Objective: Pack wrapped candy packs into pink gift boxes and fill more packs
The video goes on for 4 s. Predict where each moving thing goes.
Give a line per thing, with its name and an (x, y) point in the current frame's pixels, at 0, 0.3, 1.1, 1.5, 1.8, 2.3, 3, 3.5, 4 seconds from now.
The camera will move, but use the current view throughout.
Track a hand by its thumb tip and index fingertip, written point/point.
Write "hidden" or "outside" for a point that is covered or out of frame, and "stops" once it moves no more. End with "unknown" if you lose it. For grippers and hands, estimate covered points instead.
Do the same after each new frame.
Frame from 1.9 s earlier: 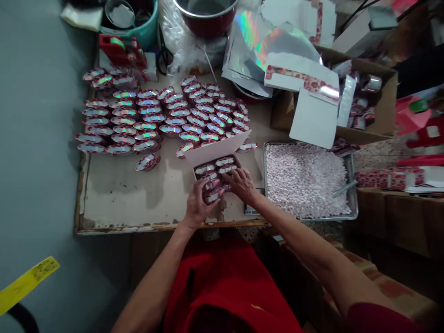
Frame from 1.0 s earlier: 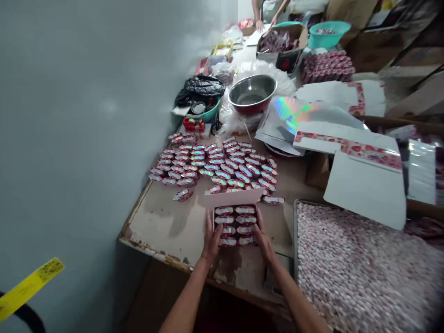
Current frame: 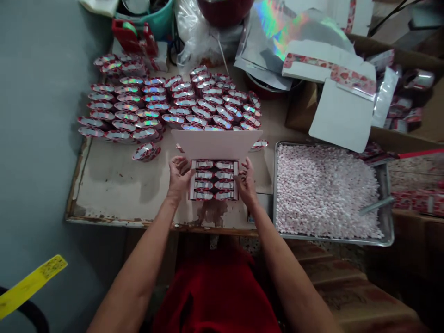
pink strawberry gift box: (214, 174) (215, 188) (211, 178) (211, 178) (208, 181) (216, 178) (211, 182) (214, 182) (219, 176)
left hand: (196, 168)/(189, 158) (193, 168)/(198, 169) (192, 203)/(191, 195) (231, 211)/(232, 203) (200, 202)/(191, 194) (205, 197)/(199, 187) (199, 194)/(197, 189) (200, 191)/(198, 177) (210, 190)/(214, 176)
right hand: (235, 176)/(247, 158) (240, 175)/(233, 168) (212, 196)/(209, 172) (216, 197)/(211, 172) (216, 197)/(210, 174) (195, 194)/(189, 186) (192, 197)/(195, 194) (209, 195)/(195, 179) (234, 195)/(223, 182)

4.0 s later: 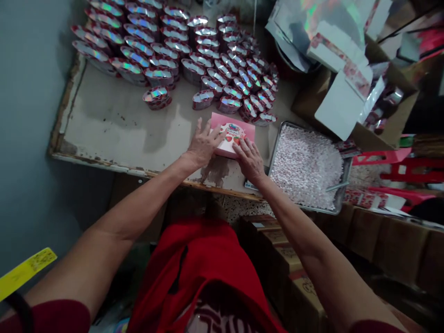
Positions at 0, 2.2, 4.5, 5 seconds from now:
pink strawberry gift box: (232, 136) outside hidden hidden
pink strawberry gift box: (342, 85) hidden (339, 90) (326, 109)
left hand: (222, 147)/(230, 134) outside (354, 99)/(373, 80) (347, 116)/(356, 114)
right hand: (241, 157)/(233, 144) outside (300, 179)/(286, 180) (393, 161)/(369, 163)

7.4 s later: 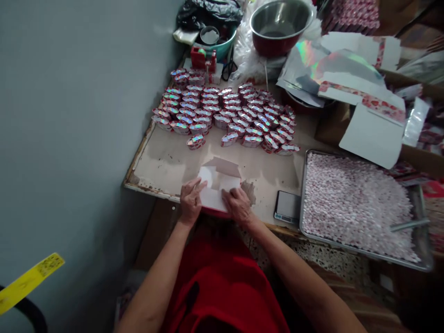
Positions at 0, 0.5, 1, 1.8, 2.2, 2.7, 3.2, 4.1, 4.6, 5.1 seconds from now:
pink strawberry gift box: (219, 188) (217, 194) (219, 194) (241, 241) (204, 233) (191, 175) (188, 171) (179, 161) stops
bunch of foil candy packs: (231, 136) (231, 136) (231, 136) (231, 136) (231, 136) (231, 136) (231, 136) (230, 138) (234, 144) (180, 173)
bunch of foil candy packs: hidden hidden hidden hidden hidden (282, 147) (282, 147) (265, 144) (270, 153) (190, 158)
left hand: (197, 190)/(205, 181) (198, 192)/(202, 188) (187, 194)/(193, 193) (199, 229)/(205, 245) (135, 201)/(149, 222) (181, 159)/(172, 158) unknown
right hand: (224, 200)/(222, 193) (233, 189)/(219, 187) (223, 192)/(219, 174) (255, 257)/(245, 239) (256, 260)/(227, 230) (203, 204)/(194, 198) (282, 154)/(296, 142) (257, 148)/(272, 139) (266, 157)/(272, 145) (191, 165)/(183, 148)

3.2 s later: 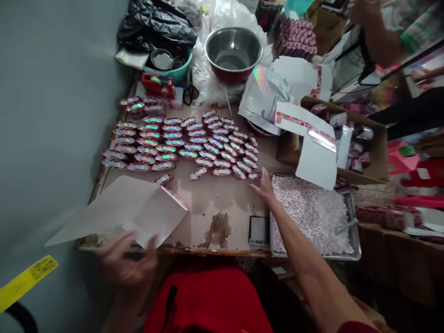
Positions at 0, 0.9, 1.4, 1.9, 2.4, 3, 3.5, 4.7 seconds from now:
pink strawberry gift box: (157, 218) (144, 216) stops
bunch of foil candy packs: (201, 169) (200, 171) (205, 177) (148, 223) (138, 224) stops
bunch of foil candy packs: (250, 174) (234, 172) (240, 182) (157, 211) (146, 212) (155, 203) stops
bunch of foil candy packs: (222, 168) (222, 168) (222, 168) (222, 168) (222, 168) (219, 168) (222, 171) (153, 233)
bunch of foil candy packs: hidden (247, 163) (247, 163) (247, 163) (247, 163) (245, 167) (241, 165) (186, 207)
right hand: (251, 182)/(261, 169) (228, 178)/(240, 167) (237, 187)/(241, 174) (159, 220)/(146, 204) (163, 206)/(151, 199) (239, 166)/(256, 160) (236, 165)/(249, 156) (174, 224)/(158, 214)

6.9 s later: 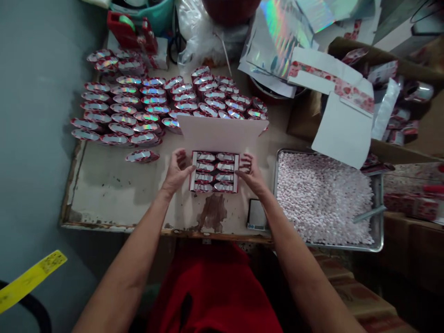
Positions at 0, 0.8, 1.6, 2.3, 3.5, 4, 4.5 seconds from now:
pink strawberry gift box: (215, 166) (215, 175) (208, 173) (212, 174) (216, 172) (380, 287) hidden
left hand: (196, 163)/(189, 151) (207, 184)/(208, 162) (235, 202)/(232, 193) (202, 188)/(197, 180) (202, 187)/(195, 176) unknown
right hand: (236, 170)/(242, 154) (218, 196)/(213, 173) (217, 189)/(209, 165) (215, 192)/(207, 171) (225, 184)/(226, 173) outside/(392, 291) unknown

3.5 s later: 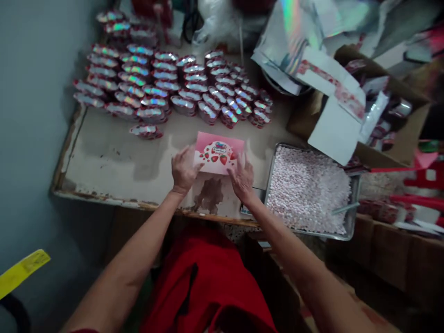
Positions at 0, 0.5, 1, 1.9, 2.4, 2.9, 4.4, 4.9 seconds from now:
pink strawberry gift box: (219, 154) (354, 243) hidden hidden hidden hidden hidden hidden
pink strawberry gift box: (334, 106) (334, 106) (334, 106) (334, 106) (334, 106) (322, 115) (320, 207) (181, 240)
right hand: (226, 167)/(228, 157) (353, 295)/(360, 256) unknown

